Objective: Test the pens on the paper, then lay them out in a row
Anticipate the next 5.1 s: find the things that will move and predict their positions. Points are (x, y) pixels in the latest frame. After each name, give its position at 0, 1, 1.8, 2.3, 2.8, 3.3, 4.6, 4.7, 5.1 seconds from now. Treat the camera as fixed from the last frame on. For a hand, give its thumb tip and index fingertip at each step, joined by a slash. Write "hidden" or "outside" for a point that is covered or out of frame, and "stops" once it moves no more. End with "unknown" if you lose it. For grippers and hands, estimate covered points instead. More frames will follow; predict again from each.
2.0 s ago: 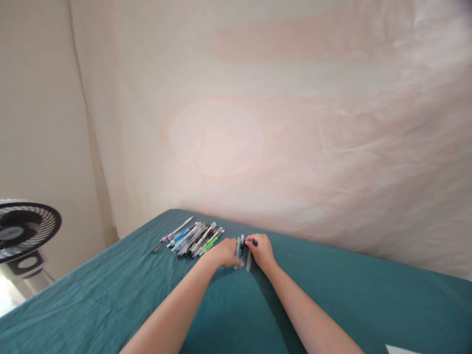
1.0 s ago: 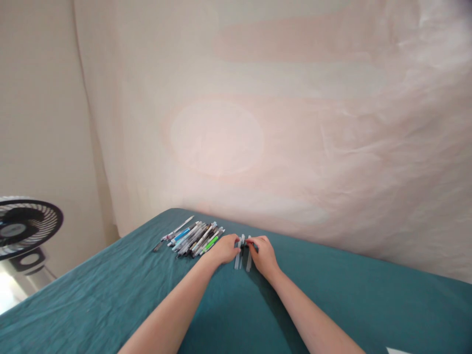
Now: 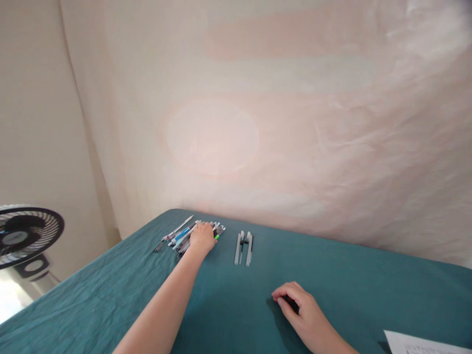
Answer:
clear pen with black grip: hidden (219, 244) (285, 285) (283, 299) (282, 298) (282, 300) (274, 281) stops
pen cap with black clip: hidden hidden (302, 261) (300, 272) (299, 273) (301, 272) (262, 235) stops
left hand: (214, 241)/(209, 231) (225, 240)/(221, 238) (296, 268)/(295, 274) (301, 271)/(300, 286) (298, 273)/(298, 286) (298, 271)/(298, 286) (275, 259)/(274, 258) stops
right hand: (280, 299)/(274, 303) (283, 299)/(276, 303) (310, 267)/(297, 267) (301, 270)/(296, 275) (301, 270)/(301, 281) (302, 269)/(300, 276) (263, 231)/(264, 234) stops

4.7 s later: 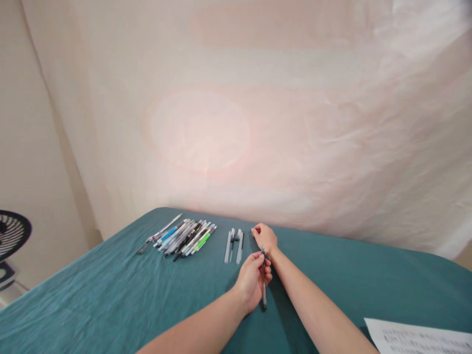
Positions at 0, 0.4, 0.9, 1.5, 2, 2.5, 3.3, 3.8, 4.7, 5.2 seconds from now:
clear pen with black grip: (264, 279) (264, 279) (262, 278) (268, 282) (277, 267) (277, 268) (275, 275) stops
left hand: (265, 257)/(264, 256) (265, 256)/(265, 255) (263, 254)/(263, 254) (276, 261)/(274, 263) (282, 265)/(277, 268) (281, 263)/(276, 270) (280, 261)/(282, 270) stops
right hand: (254, 229)/(255, 231) (252, 229)/(253, 232) (256, 226)/(255, 230) (277, 250)/(276, 261) (288, 246)/(287, 254) (288, 247)/(283, 249) (290, 246)/(287, 253) (293, 245)/(284, 247) (290, 247)/(286, 250) (290, 247)/(287, 251)

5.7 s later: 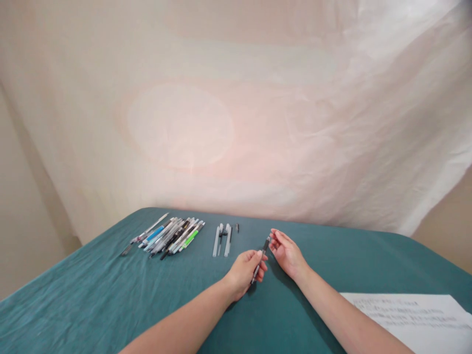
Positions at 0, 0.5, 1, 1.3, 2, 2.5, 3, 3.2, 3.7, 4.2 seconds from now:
clear pen with black grip: (260, 263) (258, 254) (255, 250) (255, 250) (251, 247) (255, 253) (259, 251) (255, 252) (248, 248) (249, 237)
small dark pen tip cone: (272, 233) (234, 233) (229, 233) stops
black ink refill: (269, 237) (265, 228) (259, 225) (259, 225) (249, 221) (257, 226) (253, 233) (239, 232) (234, 235) (234, 235)
left hand: (263, 251)/(266, 260) (257, 249)/(263, 254) (252, 246)/(260, 252) (253, 246)/(260, 252) (247, 243)/(254, 248) (255, 246)/(259, 253) (256, 250)/(262, 257) (253, 247)/(258, 255) (245, 241)/(250, 250) (244, 242)/(251, 251)
right hand: (276, 234)/(272, 232) (237, 233)/(240, 236) (241, 226)/(239, 226) (242, 228)/(235, 223) (251, 220)/(245, 226) (260, 217)/(256, 217) (254, 215)/(255, 217) (239, 226)/(240, 229) (247, 229)/(245, 235) (250, 224)/(249, 227)

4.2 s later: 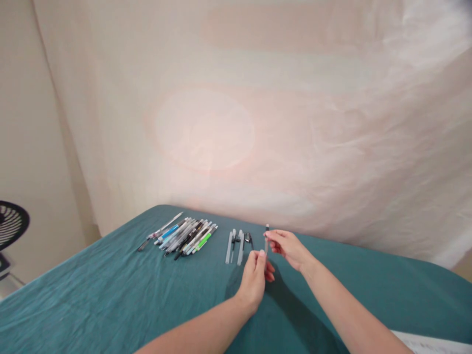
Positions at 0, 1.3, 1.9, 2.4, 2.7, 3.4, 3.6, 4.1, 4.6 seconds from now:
clear pen with black grip: (266, 247) hidden (254, 250) stops
white pen: hidden hidden hidden (212, 232) (222, 231) (272, 297) stops
translucent pen cap: hidden hidden hidden (217, 227) (233, 221) (292, 267) (290, 268) (290, 268) (294, 258)
left hand: (264, 253)/(269, 263) (267, 243)/(272, 254) (206, 234)/(202, 232) (210, 235)/(207, 235) (226, 231)/(221, 233) (292, 274)/(289, 283) (291, 269)/(291, 283) (290, 268)/(292, 283) (287, 273)/(294, 281)
right hand: (268, 233)/(267, 236) (256, 249)/(257, 256) (274, 279)/(272, 280) (279, 279)/(275, 282) (279, 278)/(275, 281) (293, 263)/(283, 266) (290, 265)/(282, 271) (291, 264)/(287, 278) (297, 257)/(290, 258)

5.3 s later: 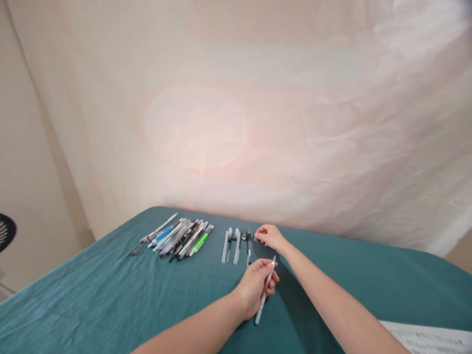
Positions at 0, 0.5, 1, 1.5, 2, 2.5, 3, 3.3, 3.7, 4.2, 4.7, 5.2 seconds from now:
small silver pen tip cone: (274, 259) (273, 257) (270, 255) (276, 262) (281, 261) (282, 261) stops
left hand: (274, 264)/(275, 265) (273, 264)/(274, 264) (270, 260)/(273, 262) (276, 263)/(276, 269) (282, 266)/(281, 272) (281, 266)/(282, 273) stops
right hand: (256, 236)/(257, 234) (257, 239)/(256, 232) (264, 240)/(263, 239) (277, 257)/(278, 270) (283, 258)/(279, 263) (283, 256)/(282, 266) (284, 257)/(282, 265) (288, 252)/(279, 259) (286, 256)/(279, 259) (286, 259)/(280, 262) (287, 261)/(282, 264) (287, 259)/(284, 266)

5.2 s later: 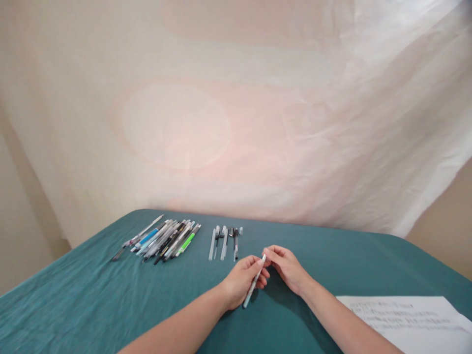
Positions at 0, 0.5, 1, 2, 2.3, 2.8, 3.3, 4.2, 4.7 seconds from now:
white pen: (255, 280) (256, 280) (255, 279) (251, 273) (252, 274) (253, 278) (253, 276) (244, 262) (250, 245)
small silver pen tip cone: (265, 253) (267, 250) (240, 239) (238, 238) (238, 238) (238, 238) hidden hidden hidden
black ink refill: hidden hidden (260, 246) (248, 241) (251, 242) (261, 221) (240, 241) (229, 240) (229, 240)
left hand: (264, 258)/(267, 266) (264, 260)/(266, 267) (261, 258)/(265, 264) (254, 252)/(258, 256) (255, 253)/(259, 258) (259, 257)/(262, 263) (258, 256)/(262, 262) (239, 244)/(241, 248) (248, 249)/(248, 247)
right hand: (268, 251)/(266, 258) (268, 246)/(263, 244) (241, 239)/(245, 242) (260, 240)/(255, 247) (260, 246)/(256, 248) (266, 209)/(267, 213) (245, 230)/(246, 233) (247, 270)/(251, 280) (248, 249)/(252, 251)

